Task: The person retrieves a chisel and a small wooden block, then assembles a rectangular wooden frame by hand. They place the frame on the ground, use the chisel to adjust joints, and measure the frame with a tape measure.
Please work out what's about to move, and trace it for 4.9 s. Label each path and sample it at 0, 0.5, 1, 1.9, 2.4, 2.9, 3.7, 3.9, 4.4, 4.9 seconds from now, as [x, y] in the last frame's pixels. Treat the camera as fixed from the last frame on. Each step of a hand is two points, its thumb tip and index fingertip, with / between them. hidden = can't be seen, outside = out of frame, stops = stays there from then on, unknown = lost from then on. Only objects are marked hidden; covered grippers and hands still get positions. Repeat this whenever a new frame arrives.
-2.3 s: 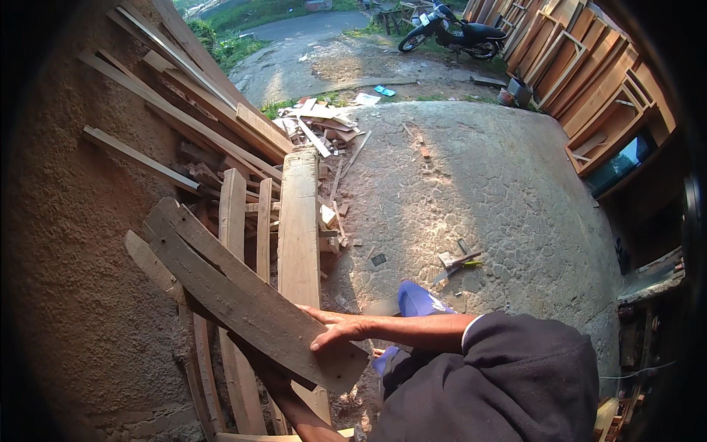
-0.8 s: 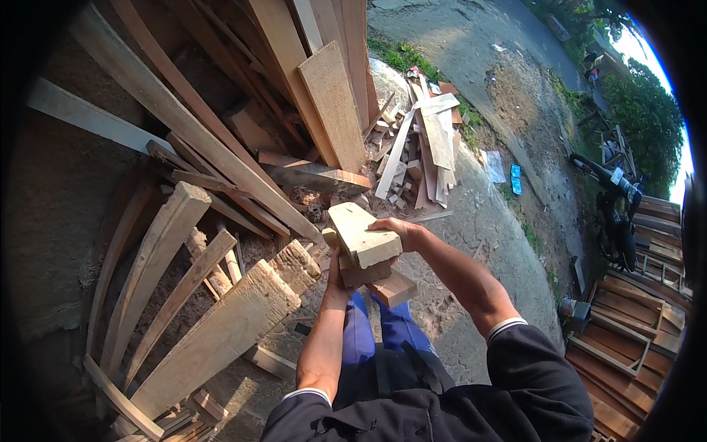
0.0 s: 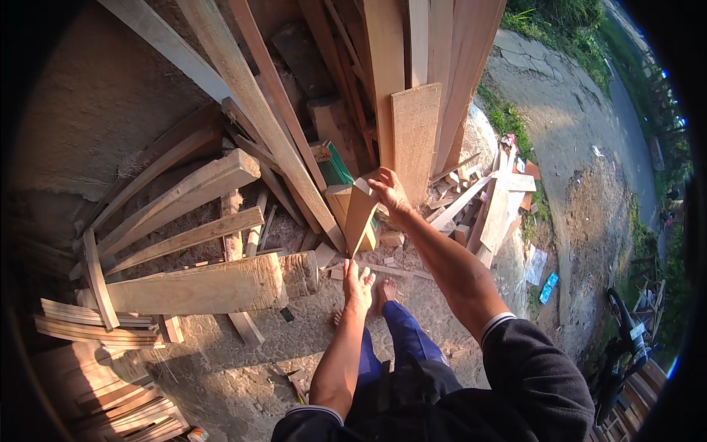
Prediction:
bundle of short wooden boards: [358, 215] [338, 213] [338, 213] [338, 213] [338, 213] [338, 213] [338, 213] [338, 213] [338, 213] hidden
short wide wooden plank: [99, 278] [99, 278] [99, 278] [96, 285] [94, 285] [147, 282] [392, 298] [394, 245] hidden hidden
left hand: [351, 261]/[346, 260] [327, 384]/[326, 380] [305, 407]/[308, 401] [277, 423]/[287, 420] [271, 422]/[280, 419] [251, 415]/[257, 411] [253, 387]/[255, 382] [268, 393]/[272, 392] [296, 401]/[299, 397] [309, 429]/[314, 424]
right hand: [365, 180]/[377, 167] [391, 216]/[397, 204] [410, 338]/[416, 337] [120, 308]/[128, 308] [106, 291]/[110, 287] [209, 367]/[207, 329] [419, 292]/[417, 293] [429, 231]/[429, 225] [402, 237]/[404, 237] [263, 310]/[266, 309]

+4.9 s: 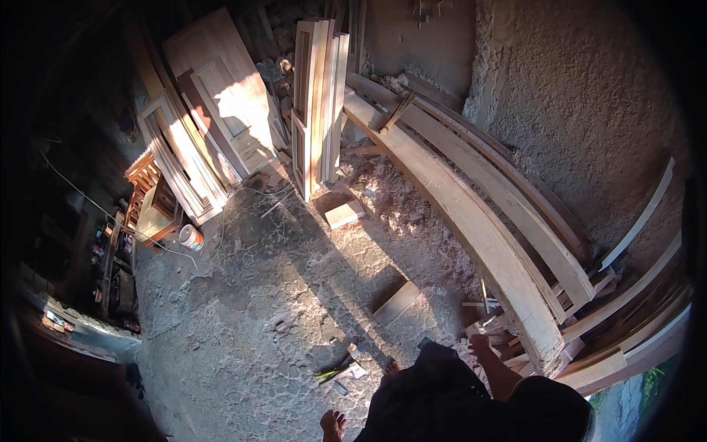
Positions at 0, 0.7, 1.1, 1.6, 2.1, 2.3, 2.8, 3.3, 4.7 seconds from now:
small rectangular wooden frame: [300, 155] [300, 155] [300, 155] [300, 155] [300, 143] [300, 142] [281, 142] [283, 139] [357, 148]
left hand: [329, 410]/[331, 410] [315, 359]/[318, 360] [269, 296]/[272, 302] [244, 254]/[246, 258] [231, 224]/[234, 230] [232, 227]/[235, 232] [221, 196]/[222, 203] [226, 188]/[227, 194] [261, 117]/[263, 120]
right hand: [470, 337]/[468, 338] [399, 282]/[399, 282] [340, 211]/[341, 211] [327, 200]/[328, 203] [310, 146]/[317, 142] [307, 147]/[316, 144] [283, 146]/[291, 143] [287, 145]/[293, 141] [364, 156]/[372, 151]

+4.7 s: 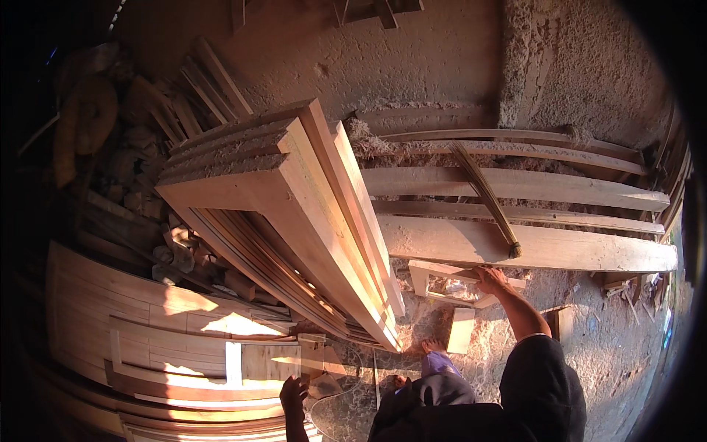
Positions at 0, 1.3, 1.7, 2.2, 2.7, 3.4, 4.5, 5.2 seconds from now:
pair of tall wooden window frames: [289, 238] [286, 235] [285, 236] [267, 251] [239, 289] [208, 336] [213, 316] [198, 367]
left hand: [294, 381]/[293, 376] [239, 126]/[242, 116] [238, 129]/[243, 114] [212, 155]/[227, 140] [154, 248]/[173, 217] [131, 330]/[142, 296] [134, 308]/[149, 276] [135, 371]/[142, 337]
right hand: [476, 284]/[473, 269] [386, 279]/[388, 246] [332, 277]/[340, 227] [318, 301]/[321, 254] [305, 356]/[296, 320] [273, 421]/[245, 408] [255, 403]/[235, 375] outside/[204, 410]

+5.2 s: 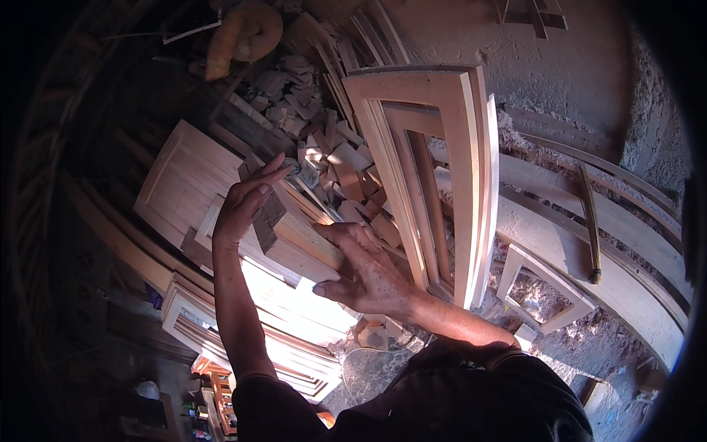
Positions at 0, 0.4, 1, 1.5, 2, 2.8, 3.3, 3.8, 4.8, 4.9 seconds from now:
pair of tall wooden window frames: [298, 238] [280, 249] [293, 255] [324, 255] [367, 257] [467, 293] [447, 314] [342, 273] [192, 348] [182, 352]
left hand: [267, 188]/[287, 170] [262, 190]/[282, 174] [279, 159]/[302, 145] [285, 191]/[292, 179] [306, 194]/[321, 187] [334, 315]/[340, 267] [316, 339]/[331, 284] [234, 287]/[254, 261] [161, 357]/[170, 344] [161, 364]/[168, 352]
right hand: [320, 287]/[318, 226] [305, 273]/[299, 223] [316, 262]/[333, 199] [357, 277]/[399, 213] [489, 280]/[527, 229] [626, 357]/[633, 309] [593, 374]/[594, 316] [513, 293]/[527, 253] [250, 287]/[271, 263] [238, 295]/[255, 276]

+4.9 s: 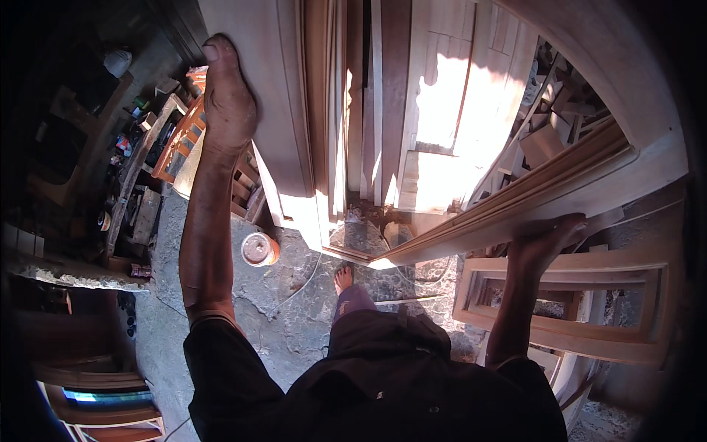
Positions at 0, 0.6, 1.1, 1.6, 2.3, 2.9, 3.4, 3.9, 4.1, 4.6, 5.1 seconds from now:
pair of tall wooden window frames: [425, 127] [255, 62] [262, 53] [279, 56] [298, 61] [371, 157] stops
pair of tall wooden window frames: [563, 301] [563, 301] [563, 301] [563, 301] [563, 301] [563, 301] [600, 297] [607, 300] [612, 300] [604, 322] [576, 335]
left hand: [201, 43]/[246, 31] [164, 79]/[178, 73] [189, 58]/[201, 58] [218, 42]/[226, 51] [226, 73]/[223, 74] [379, 167]/[379, 167] [392, 228]/[393, 232] [457, 224]/[450, 222] [499, 217]/[492, 216] [621, 243]/[621, 225] [595, 252]/[591, 243]
right hand: [584, 224]/[569, 197] [360, 76]/[352, 81] [338, 54]/[340, 66] [342, 39]/[346, 46] [337, 44]/[356, 49] [486, 290]/[484, 297] [648, 356]/[640, 371] [652, 347]/[653, 347] [651, 348]/[652, 350] [621, 409]/[626, 404] outside/[569, 433]

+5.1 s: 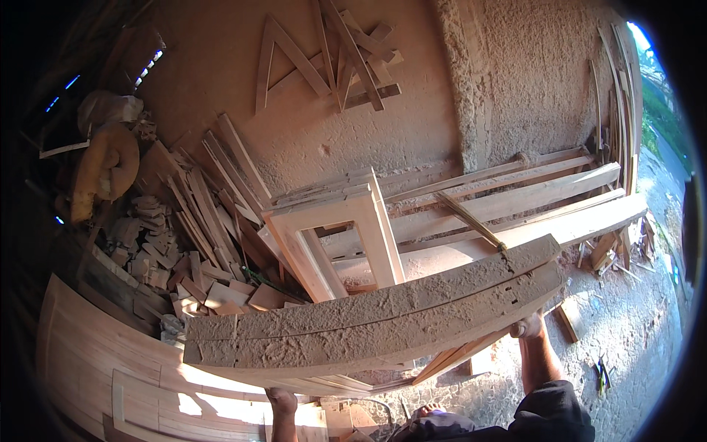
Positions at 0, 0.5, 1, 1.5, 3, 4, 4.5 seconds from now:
pair of tall wooden window frames: [376, 337] [385, 321] [311, 331] [254, 422] outside outside outside
left hand: [271, 383]/[272, 361] [282, 395]/[276, 373] outside/[211, 438] unknown
right hand: [515, 324]/[501, 286] [500, 326]/[495, 316] [424, 287]/[404, 268] [242, 421]/[242, 393] outside outside outside

